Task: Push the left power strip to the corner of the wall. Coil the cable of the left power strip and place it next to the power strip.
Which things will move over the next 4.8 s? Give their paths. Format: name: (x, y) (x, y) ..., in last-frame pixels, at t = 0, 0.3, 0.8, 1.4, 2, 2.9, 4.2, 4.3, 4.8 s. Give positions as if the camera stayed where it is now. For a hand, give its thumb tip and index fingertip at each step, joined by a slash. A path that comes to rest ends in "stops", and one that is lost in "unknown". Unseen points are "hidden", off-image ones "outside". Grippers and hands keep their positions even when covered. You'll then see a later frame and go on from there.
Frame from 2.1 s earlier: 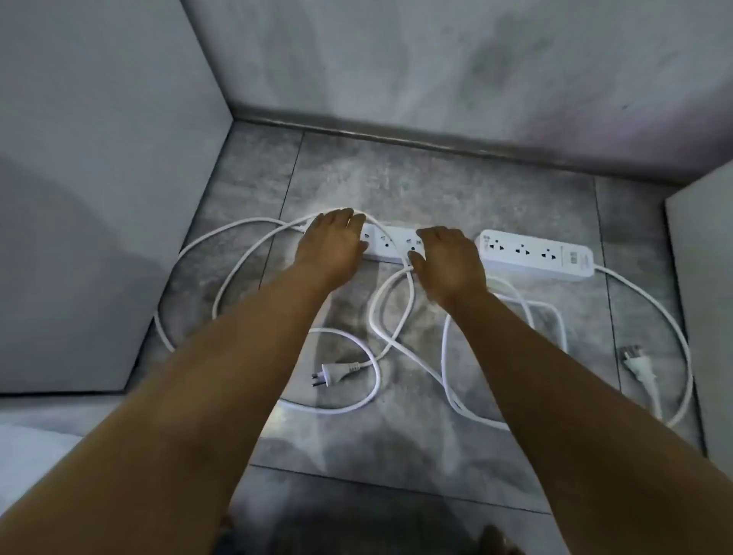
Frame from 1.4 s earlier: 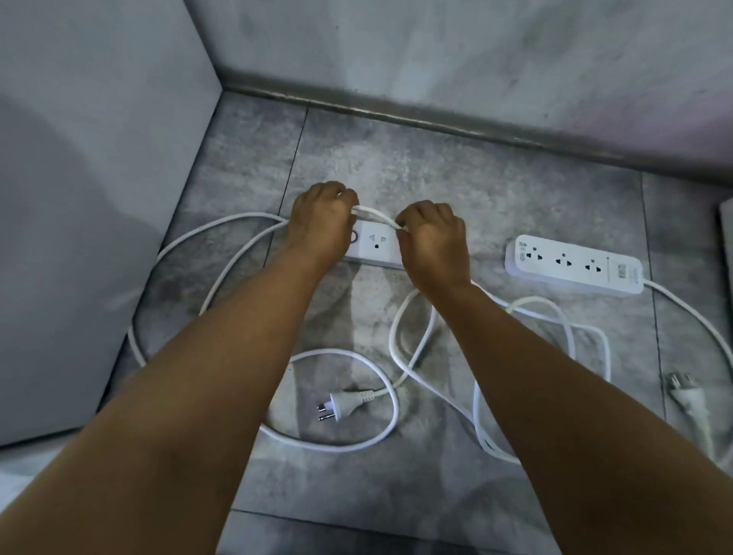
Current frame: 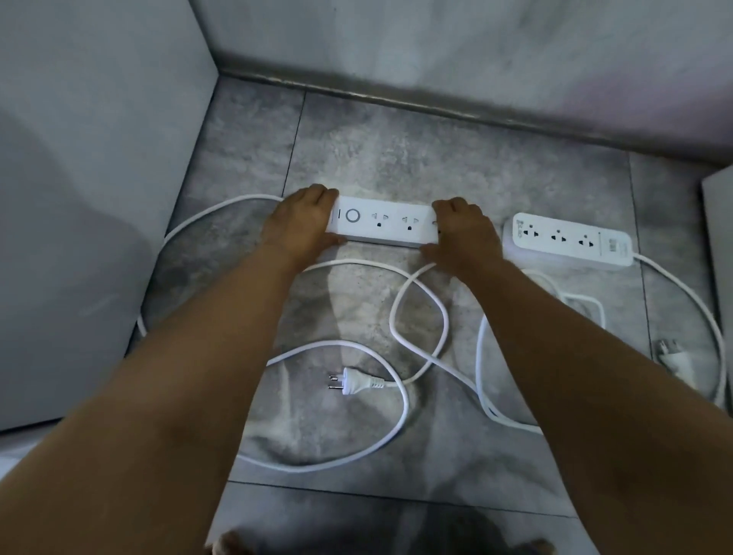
white power strip with round button: (383, 221) (374, 182) (366, 66) (324, 75) (322, 94) (323, 100) stops
white power cable with plug: (344, 342) (344, 342) (344, 342) (344, 342) (344, 342) (344, 342) (331, 266) (330, 262) (323, 278)
left hand: (340, 241)/(329, 191) (321, 206)/(310, 149) (312, 86)/(301, 15) (288, 106)/(277, 64) (304, 118)/(287, 79) (320, 152)/(299, 116) (322, 202)/(339, 266) (325, 219)/(322, 262) (321, 221)/(332, 260)
right hand: (427, 249)/(439, 208) (424, 206)/(435, 160) (414, 102)/(434, 53) (369, 105)/(377, 59) (372, 119)/(373, 87) (387, 173)/(399, 138) (412, 127)/(392, 153) (455, 113)/(436, 133) (343, 258)/(349, 260)

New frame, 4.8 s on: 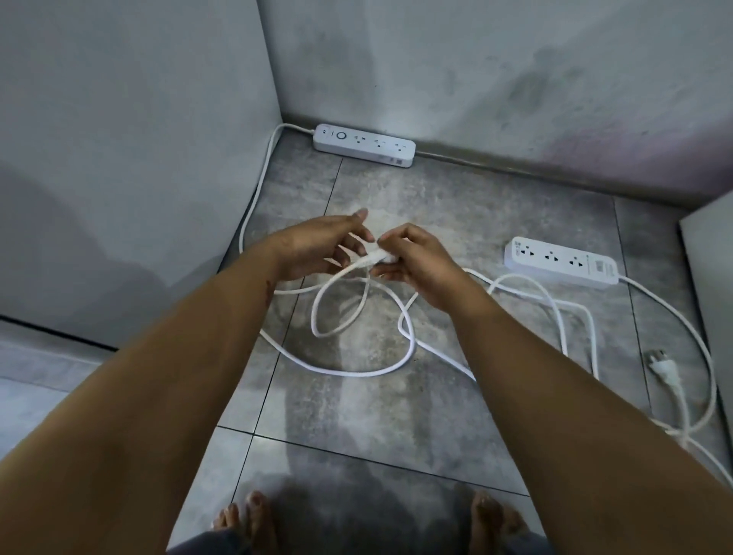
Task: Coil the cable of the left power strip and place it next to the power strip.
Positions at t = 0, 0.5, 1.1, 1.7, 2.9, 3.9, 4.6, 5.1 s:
white power cable with plug: (355, 280) (330, 296) (349, 287) (349, 305) (366, 238) (370, 220) (372, 234) (383, 226)
left hand: (367, 213)/(372, 244) (325, 286)/(335, 282) (357, 248)/(359, 260) (355, 293)/(321, 303) (385, 236)/(367, 253) (382, 214)/(374, 220) (388, 231)/(377, 241) (401, 204)/(383, 202)
right hand: (380, 242)/(385, 243) (393, 303)/(396, 302) (360, 259)/(357, 285) (442, 194)/(432, 203) (540, 182)/(532, 193) (477, 189)/(469, 203) (453, 213)/(448, 234) (402, 211)/(406, 239)

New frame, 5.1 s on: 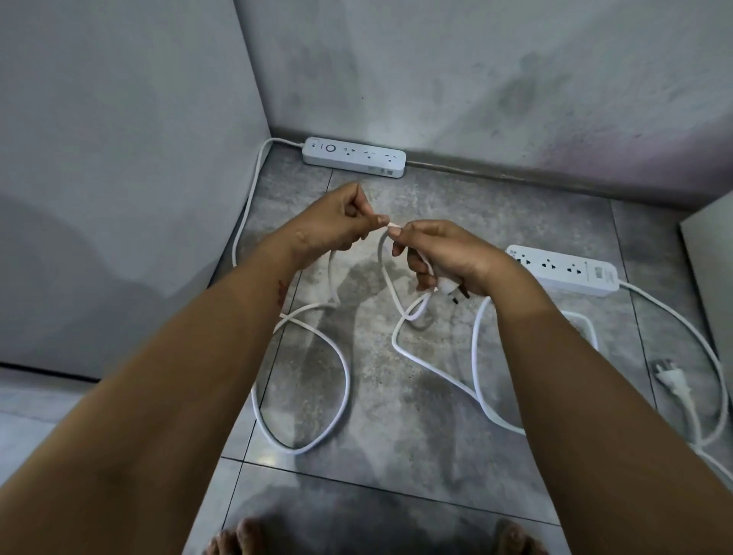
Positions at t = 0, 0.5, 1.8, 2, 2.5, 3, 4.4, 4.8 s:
white power cable with plug: (372, 240) (387, 248) (396, 238) (402, 232) (416, 201) (393, 205) (397, 237) (386, 213)
left hand: (388, 218)/(368, 216) (374, 199)/(371, 236) (371, 192)/(383, 200) (377, 200)/(377, 223) (380, 228)/(389, 289) (344, 182)/(375, 197) (375, 220)/(371, 234) (348, 178)/(350, 199)
right hand: (388, 226)/(393, 254) (429, 202)/(425, 222) (433, 183)/(430, 213) (450, 176)/(444, 206) (480, 161)/(464, 178) (431, 213)/(404, 235) (422, 229)/(432, 234) (400, 212)/(401, 232)

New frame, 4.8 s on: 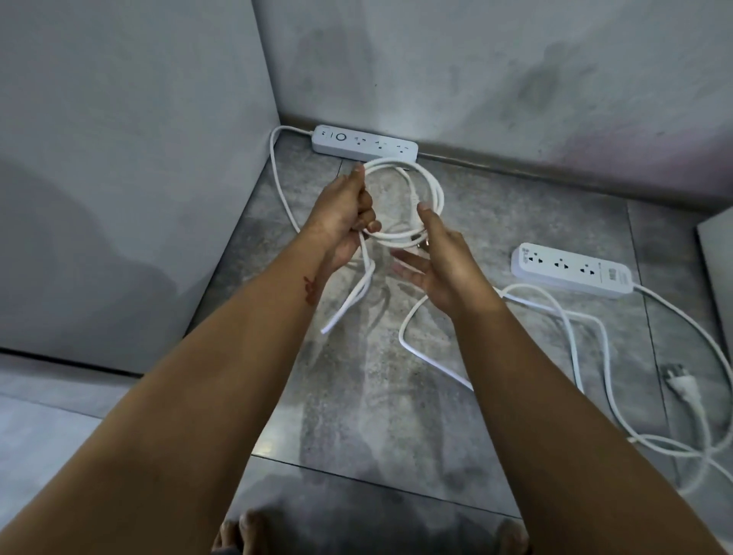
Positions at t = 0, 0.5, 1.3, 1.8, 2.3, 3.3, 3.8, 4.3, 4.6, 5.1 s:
white power cable with plug: (399, 206) (386, 180) (378, 223) (384, 223) (422, 202) (410, 198) (427, 197) (390, 217) (378, 250) (412, 235)
left hand: (361, 168)/(363, 189) (342, 141)/(348, 165) (387, 162)/(367, 179) (384, 153)/(387, 200) (372, 220)/(353, 278) (396, 219)/(406, 217) (429, 235)/(420, 208) (376, 209)/(382, 211) (388, 237)/(382, 243) (358, 188)/(367, 235)
right hand: (414, 205)/(412, 225) (361, 285)/(371, 277) (436, 162)/(439, 150) (408, 179)/(415, 199) (462, 170)/(456, 192) (425, 206)/(420, 210) (452, 219)/(453, 220) (398, 230)/(424, 215) (393, 240)/(386, 184) (431, 209)/(448, 204)

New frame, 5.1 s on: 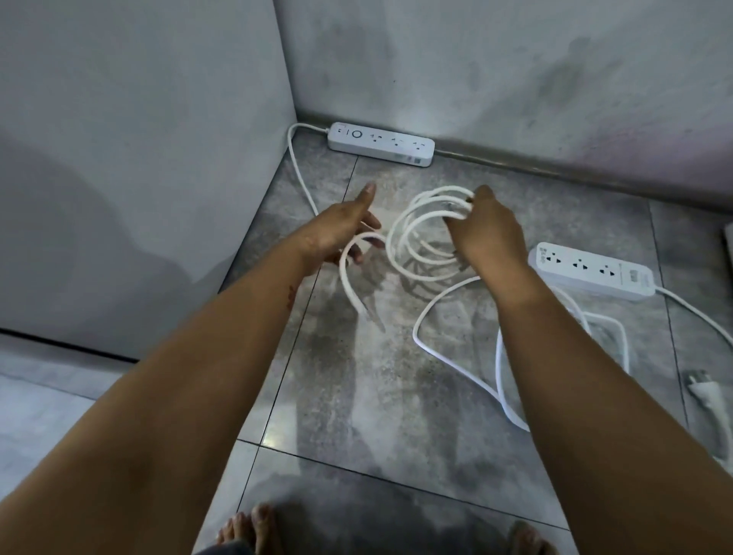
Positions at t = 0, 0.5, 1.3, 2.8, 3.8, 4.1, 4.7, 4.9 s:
white power cable with plug: (429, 232) (430, 228) (406, 237) (405, 223) (399, 219) (398, 218) (415, 221) (403, 221)
left hand: (376, 185)/(384, 232) (423, 260)/(417, 240) (412, 204)/(411, 221) (403, 185)/(387, 204) (383, 176)/(383, 204) (386, 174)/(384, 203) (418, 164)/(414, 197) (384, 149)/(392, 194)
right hand: (449, 207)/(467, 202) (447, 207)/(462, 205) (420, 207)/(415, 221) (415, 221)/(426, 238) (404, 210)/(411, 207) (403, 212)/(417, 211) (437, 221)/(434, 207) (412, 219)/(410, 212)

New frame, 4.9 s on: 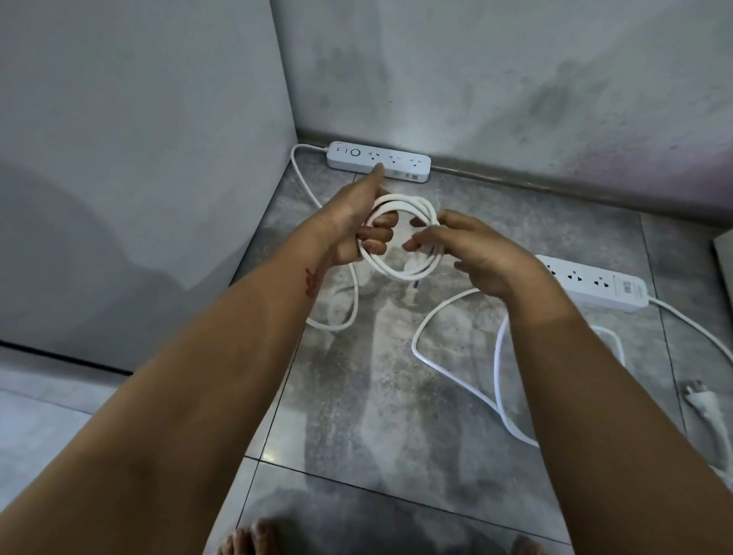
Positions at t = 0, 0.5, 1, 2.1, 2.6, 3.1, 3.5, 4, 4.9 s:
white power cable with plug: (401, 237) (416, 227) (427, 221) (390, 221) (391, 247) (398, 210) (393, 230) (410, 219) (409, 230)
left hand: (382, 168)/(390, 211) (374, 189)/(383, 264) (407, 206)/(394, 252) (371, 229)/(369, 203) (387, 235)/(378, 205) (385, 169)/(386, 208) (389, 170)/(390, 219) (384, 173)/(402, 223) (379, 165)/(409, 210)
right hand: (409, 235)/(407, 228) (430, 192)/(424, 210) (462, 208)/(442, 213) (376, 214)/(425, 201) (395, 232)/(405, 219) (387, 212)/(396, 218) (389, 217)/(418, 197) (430, 199)/(445, 198) (425, 201)/(433, 195)

